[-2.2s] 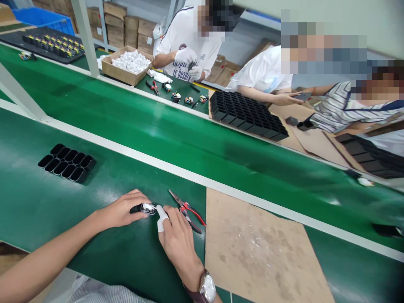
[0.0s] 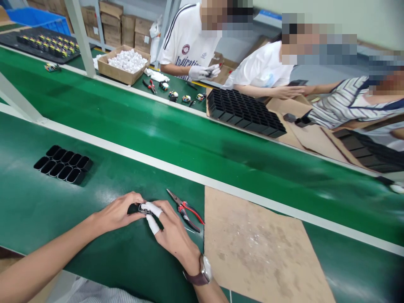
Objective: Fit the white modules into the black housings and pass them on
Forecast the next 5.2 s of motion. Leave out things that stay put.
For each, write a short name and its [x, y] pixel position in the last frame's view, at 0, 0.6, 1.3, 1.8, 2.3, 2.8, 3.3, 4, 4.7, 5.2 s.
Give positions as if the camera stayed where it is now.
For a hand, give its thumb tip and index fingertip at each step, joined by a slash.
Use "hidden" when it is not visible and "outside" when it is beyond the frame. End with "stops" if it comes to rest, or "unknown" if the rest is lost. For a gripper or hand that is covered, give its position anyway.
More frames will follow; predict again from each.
black housing with white module fitted: [138, 209] [144, 222] [148, 220] [170, 191] [147, 142] [236, 179] stops
metal tweezers: [188, 229] [188, 229] [188, 229] [173, 215] [177, 203] [170, 222] [167, 231] [179, 241] [169, 212] [171, 200]
left hand: [143, 214]/[144, 202] [143, 214]/[145, 205] [136, 192]/[132, 190] [150, 180]/[150, 172] [143, 143]/[139, 135] [156, 208]/[163, 203] [157, 215]/[161, 218] [172, 213]/[173, 217] [147, 206]/[154, 210] [140, 206]/[150, 211]
right hand: [152, 217]/[146, 205] [158, 222]/[154, 209] [145, 233]/[139, 227] [179, 222]/[174, 224] [182, 216]/[174, 210] [174, 224]/[169, 224] [173, 234]/[168, 234] [189, 247]/[183, 247] [179, 221]/[174, 224] [181, 214]/[174, 213]

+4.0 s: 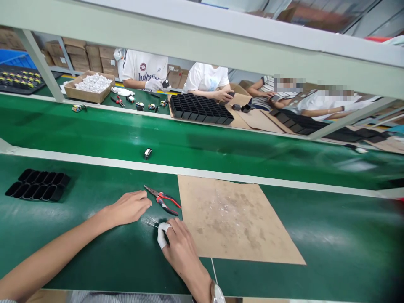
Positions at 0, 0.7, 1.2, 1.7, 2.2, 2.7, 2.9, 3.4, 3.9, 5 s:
metal tweezers: [154, 224] [146, 204] [148, 195] [149, 196] [156, 202] stops
black housing: hidden hidden hidden hidden hidden hidden hidden [74, 195] [105, 200] [105, 200]
white module with green circuit board: hidden hidden hidden outside outside outside outside outside outside [101, 137]
white module with green circuit board: hidden hidden outside outside outside outside outside outside hidden [101, 148]
left hand: [147, 204]/[150, 208] [124, 203]/[131, 205] [120, 206]/[129, 208] [122, 205]/[129, 208] [117, 195]/[119, 198] [112, 190]/[115, 179] [68, 179]/[69, 174] [77, 202]/[75, 204] [73, 156]/[71, 149] [103, 152]/[100, 144]
right hand: [166, 229]/[161, 231] [157, 210]/[153, 215] [158, 204]/[152, 205] [161, 209]/[150, 204] [126, 218]/[122, 222] [130, 223]/[117, 222] [127, 221]/[117, 221] [126, 219]/[116, 221] unknown

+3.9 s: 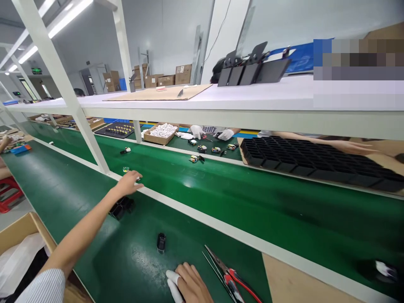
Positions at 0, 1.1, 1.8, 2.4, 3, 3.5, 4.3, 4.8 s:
white module with green circuit board: [126, 169] [176, 183] [250, 251] [285, 274] [253, 258] [179, 239] [150, 220] [156, 225]
white module with green circuit board: hidden [168, 187] [210, 234] [223, 238] [209, 234] [208, 235] [194, 232] [196, 232]
left hand: [144, 187]/[143, 180] [165, 189]/[164, 180] [201, 233]/[205, 222] [218, 240]/[219, 231] [202, 228]/[201, 217] [172, 220]/[171, 212] [165, 221]/[169, 221] [155, 268]/[163, 243]

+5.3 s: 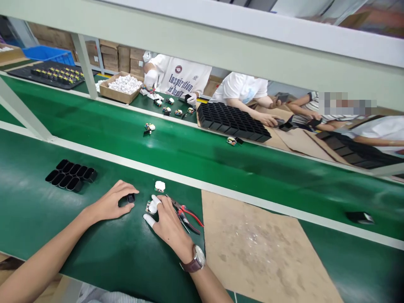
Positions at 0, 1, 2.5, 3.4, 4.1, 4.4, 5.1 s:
black housing: [128, 199] [145, 197] [142, 194] [137, 197] stops
left hand: [133, 203]/[140, 194] [145, 216]/[148, 210] [139, 209]/[144, 202] [139, 208]/[142, 189] [139, 211]/[144, 189] [141, 212]/[146, 190] [135, 207]/[143, 187]
right hand: [149, 213]/[149, 199] [153, 225]/[154, 205] [151, 219]/[155, 198] [152, 220]/[151, 200] [147, 216]/[151, 201] [151, 216]/[149, 203] [155, 217]/[154, 202]

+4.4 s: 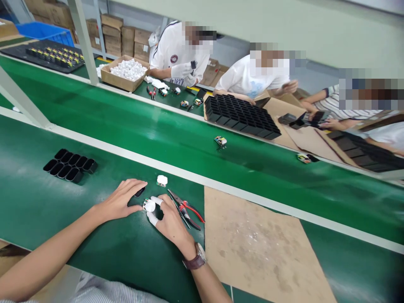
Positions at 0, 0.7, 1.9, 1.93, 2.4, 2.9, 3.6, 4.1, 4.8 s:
black housing: [139, 192] [138, 192] [133, 197] [133, 197] [131, 195] [139, 202] [138, 203] [137, 208] [143, 210]
white module with green circuit board: [150, 205] [150, 205] [161, 216] [162, 216] [160, 214] [148, 205] [147, 204] [144, 207] [143, 209]
left hand: [142, 206]/[148, 184] [136, 200]/[144, 180] [127, 200]/[143, 189] [128, 202]/[143, 187] [137, 201]/[139, 178] [138, 207]/[145, 183] [139, 207]/[146, 184] [141, 214]/[148, 190] [136, 210]/[150, 189]
right hand: [151, 210]/[150, 197] [156, 211]/[156, 196] [168, 222]/[168, 208] [168, 222]/[169, 208] [166, 222]/[168, 206] [157, 215]/[154, 197] [155, 212]/[149, 195] [151, 217]/[148, 212] [146, 216]/[146, 205]

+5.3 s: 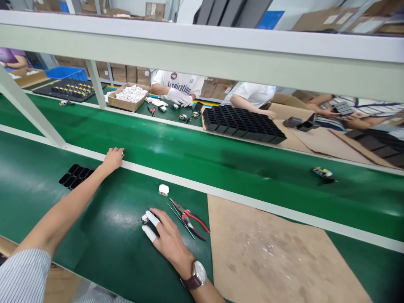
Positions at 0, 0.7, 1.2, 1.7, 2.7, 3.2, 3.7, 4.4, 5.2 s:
metal tweezers: [182, 221] [182, 221] [182, 221] [182, 221] [182, 221] [182, 221] [182, 221] [168, 221] [161, 223]
white module with green circuit board: [121, 154] [147, 188] stops
left hand: [124, 156]/[126, 149] [147, 230]/[154, 209] [146, 228]/[153, 211] [147, 233]/[153, 208] [150, 230]/[151, 211] [147, 230]/[153, 215] [147, 232]/[151, 218] [145, 224]/[150, 209] [148, 231]/[154, 209]
right hand: [148, 227]/[147, 213] [159, 230]/[147, 220] [158, 233]/[148, 222] [154, 228]/[153, 215] [153, 221]/[148, 220] [150, 232]/[155, 218] [149, 233]/[152, 219] [178, 232]/[169, 220] [169, 232]/[163, 233]

